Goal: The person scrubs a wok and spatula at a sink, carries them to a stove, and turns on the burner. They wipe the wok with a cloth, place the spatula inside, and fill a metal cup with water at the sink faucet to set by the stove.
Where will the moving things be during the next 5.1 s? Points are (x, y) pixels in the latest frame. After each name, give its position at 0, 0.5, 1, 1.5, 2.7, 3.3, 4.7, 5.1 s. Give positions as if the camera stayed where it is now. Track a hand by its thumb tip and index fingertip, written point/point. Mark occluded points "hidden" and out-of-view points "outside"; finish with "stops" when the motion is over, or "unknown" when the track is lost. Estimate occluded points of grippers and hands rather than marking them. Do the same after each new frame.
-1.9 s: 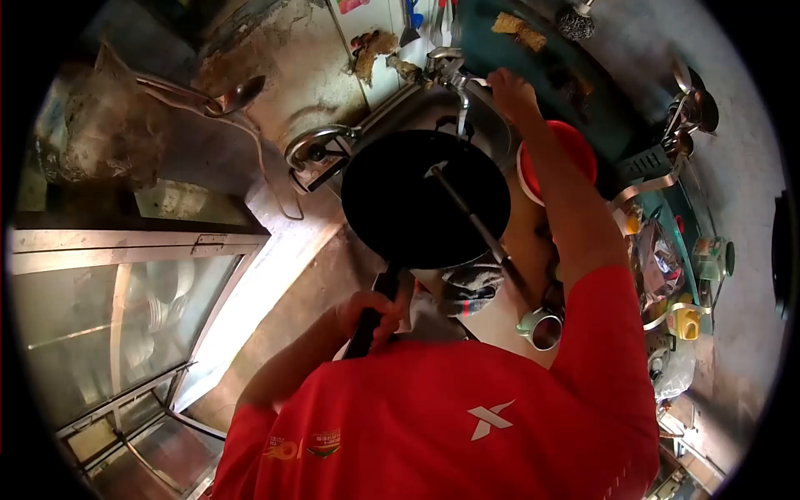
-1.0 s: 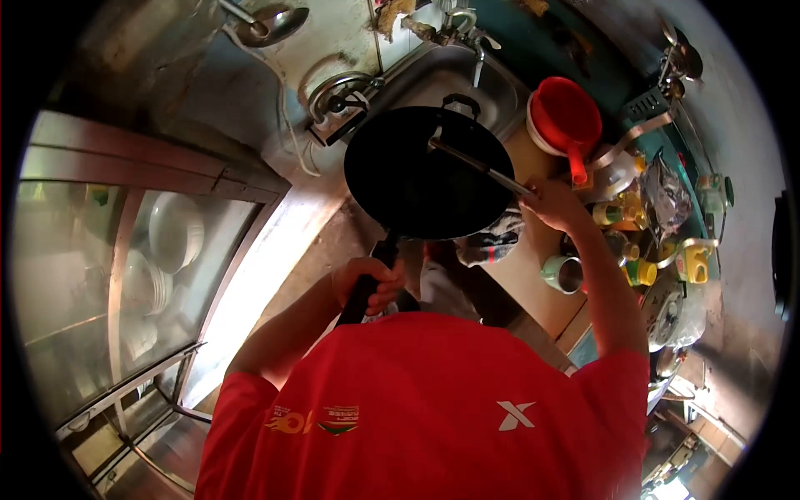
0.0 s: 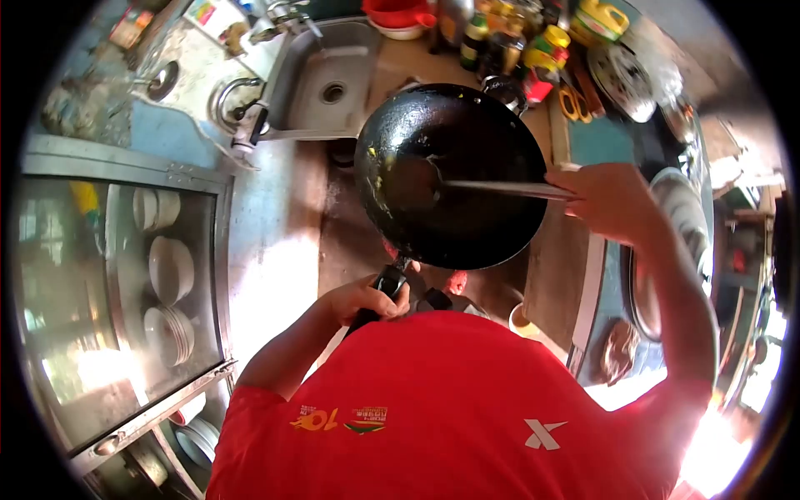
black wok: (450, 176) (556, 254) (593, 336) (578, 426) (536, 414) (533, 405) (524, 382) (524, 379)
long metal spatula: (494, 187) (595, 279) (612, 373) (575, 443) (517, 450) (516, 455) (537, 419) (519, 419)
left hand: (393, 312)/(394, 313) (451, 336)/(453, 335) (482, 360)/(482, 357) (499, 435)/(496, 430) (488, 426)/(483, 423) (486, 419)/(482, 416) (474, 413)/(471, 411) (478, 411)/(474, 409)
right hand: (575, 207)/(558, 175) (616, 313)/(614, 301) (598, 423)/(607, 410) (561, 482)/(576, 468) (512, 476)/(518, 469) (522, 479)/(523, 475) (546, 425)/(542, 431) (532, 435)/(528, 437)

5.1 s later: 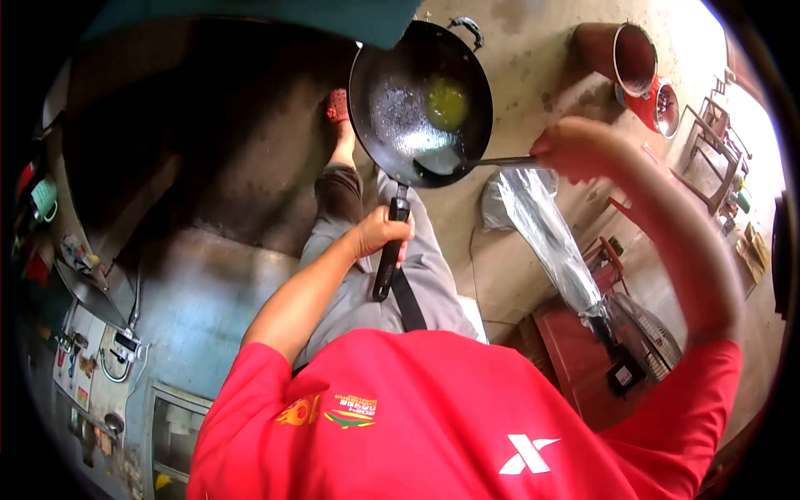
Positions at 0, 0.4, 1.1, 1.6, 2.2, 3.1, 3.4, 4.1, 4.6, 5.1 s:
black wok: (420, 105) (417, 101) (435, 105) (435, 99) (425, 92) (408, 58) (413, 60) (482, 120) (529, 163) (385, 302)
long metal spatula: (494, 161) (489, 107) (522, 149) (508, 108) (505, 132) (471, 176) (474, 179) (529, 213) (537, 238) (416, 240)
left hand: (412, 233)/(411, 233) (399, 225)/(396, 224) (400, 220)/(396, 220) (407, 218)/(404, 218) (408, 196)/(405, 196) (425, 75)/(422, 82) (436, 75)/(430, 81) (480, 162)/(475, 173) (527, 213)/(519, 221) (443, 342)/(423, 354)
right hand: (550, 162)/(553, 165) (529, 151)/(531, 138) (584, 175)/(578, 157) (546, 145)/(547, 135) (545, 183)/(548, 174) (491, 231)/(490, 225) (490, 236)/(489, 229) (522, 260)/(517, 252) (527, 272)/(523, 268) (513, 251)/(513, 256)

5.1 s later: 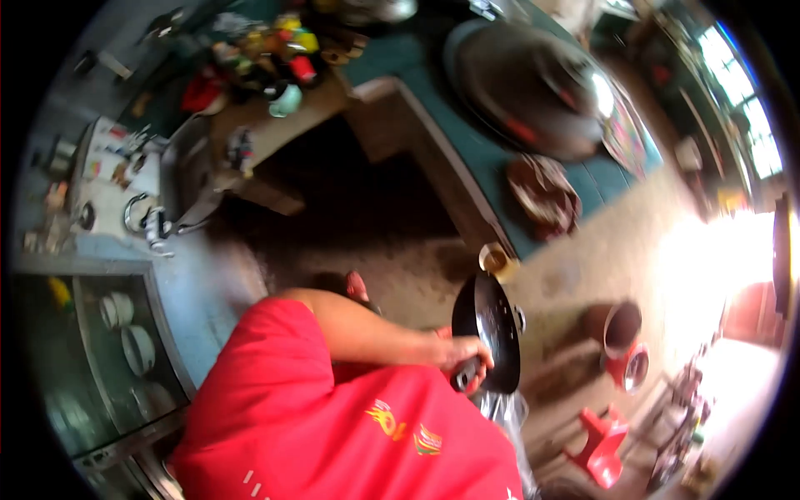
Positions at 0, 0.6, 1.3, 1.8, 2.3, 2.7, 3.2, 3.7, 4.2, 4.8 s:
black wok: (486, 329) (262, 186) (207, 220) (190, 258) (168, 207) (170, 171) (177, 166) (183, 169) (189, 179) (202, 190)
long metal spatula: (455, 363) (351, 251) (212, 139) (158, 187) (176, 142) (162, 123) (176, 118) (176, 149) (156, 171) (156, 171)
left hand: (493, 364)/(483, 365) (221, 196)/(217, 209) (159, 196)/(158, 207) (134, 231)/(133, 231) (118, 214)/(117, 224) (136, 168)/(133, 177) (149, 161)/(147, 165) (158, 176)/(158, 179) (164, 181)/(165, 181) (180, 192)/(189, 200)
right hand: (490, 418)/(487, 424) (385, 263)/(388, 269) (252, 147)/(258, 139) (197, 188)/(201, 185) (190, 159)/(196, 159) (185, 115)/(194, 112) (194, 107)/(202, 109) (178, 150)/(184, 151) (158, 139)/(164, 143) (159, 146)/(165, 150)

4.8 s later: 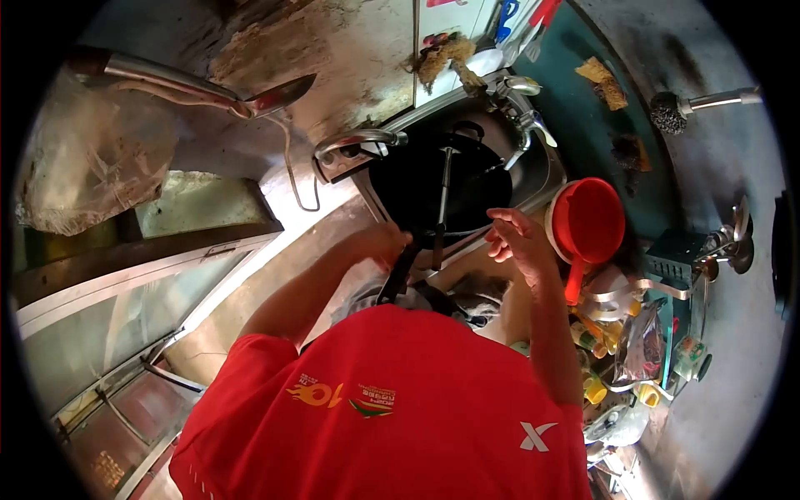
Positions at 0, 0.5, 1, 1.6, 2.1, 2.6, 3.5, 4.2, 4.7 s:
long metal spatula: (444, 203) (444, 203) (444, 203) (444, 203) (433, 209) (425, 196) (396, 202) (385, 196) (381, 195)
long-handled steel wool scrubber: (706, 102) (706, 102) (706, 102) (710, 99) (667, 130) (489, 222) (480, 208) (434, 202) (480, 187)
left hand: (412, 248)/(403, 251) (365, 143)/(370, 154) (373, 155)/(368, 166) (360, 167)/(359, 178) (415, 245)/(403, 237) (412, 240)/(409, 215) (381, 266)/(381, 262) stops
right hand: (498, 220)/(490, 214) (550, 136)/(554, 126) (562, 151)/(568, 133) (723, 79)/(718, 77) (692, 128)/(679, 106) (501, 212)/(483, 205) (488, 218)/(486, 218) (449, 216)/(451, 216) (487, 207)/(487, 208)

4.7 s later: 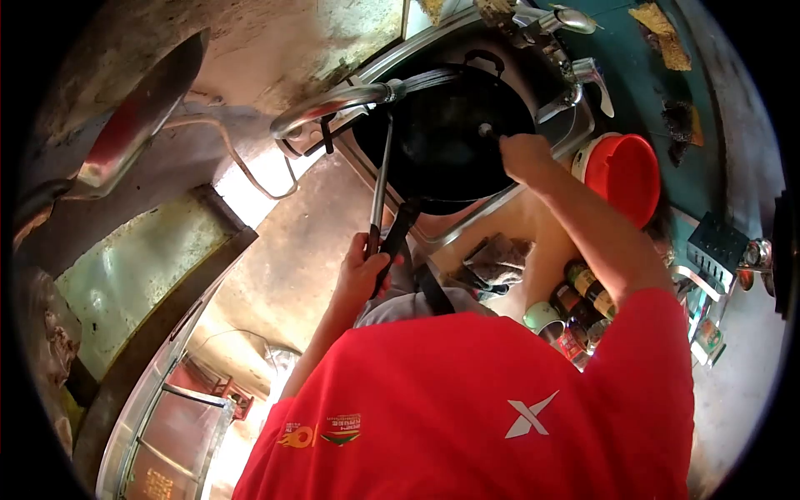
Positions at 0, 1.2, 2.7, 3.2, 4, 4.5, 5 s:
long-handled steel wool scrubber: (498, 136) (455, 110) (518, 171) (449, 125) (462, 129) (461, 161) (460, 134)
left hand: (384, 255)/(381, 245) (379, 257)/(380, 252) (380, 258)/(379, 251) (378, 257)/(379, 250) (359, 212)/(384, 220) (378, 215)/(391, 228) (379, 222)/(374, 224)
right hand: (510, 163)/(508, 162) (469, 123)/(455, 102) (541, 182)/(532, 179) (465, 140)/(458, 128) (477, 144)/(465, 131) (481, 170)/(463, 158) (477, 155)/(469, 139)

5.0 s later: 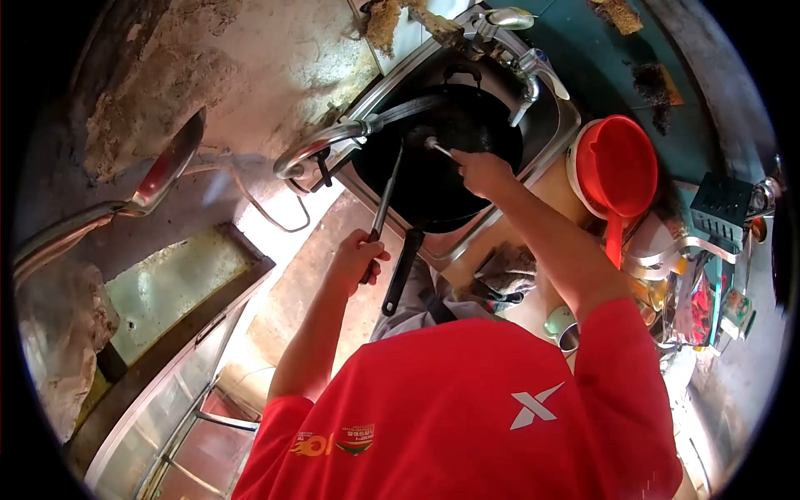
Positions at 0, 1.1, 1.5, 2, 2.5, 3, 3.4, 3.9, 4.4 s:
long metal spatula: (386, 200) (391, 218) (375, 211) (380, 222) (382, 218) (404, 197) (415, 209) (405, 222) (412, 225)
long-handled steel wool scrubber: (448, 152) (469, 139) (478, 125) (436, 182) (486, 196) (508, 212) (717, 324) hidden hidden
left hand: (381, 243)/(378, 246) (365, 274)/(356, 270) (366, 275)/(362, 284) (394, 297)/(389, 293) (391, 293)/(392, 286) (411, 281)/(414, 279) (434, 269)/(439, 281) (428, 277)/(430, 284) (432, 281)/(434, 290)
right hand: (467, 170)/(458, 156) (486, 161)/(476, 147) (490, 143)/(489, 134) (457, 193)/(437, 189) (502, 193)/(486, 193) (533, 248)/(517, 211) (756, 372)/(689, 258) unknown

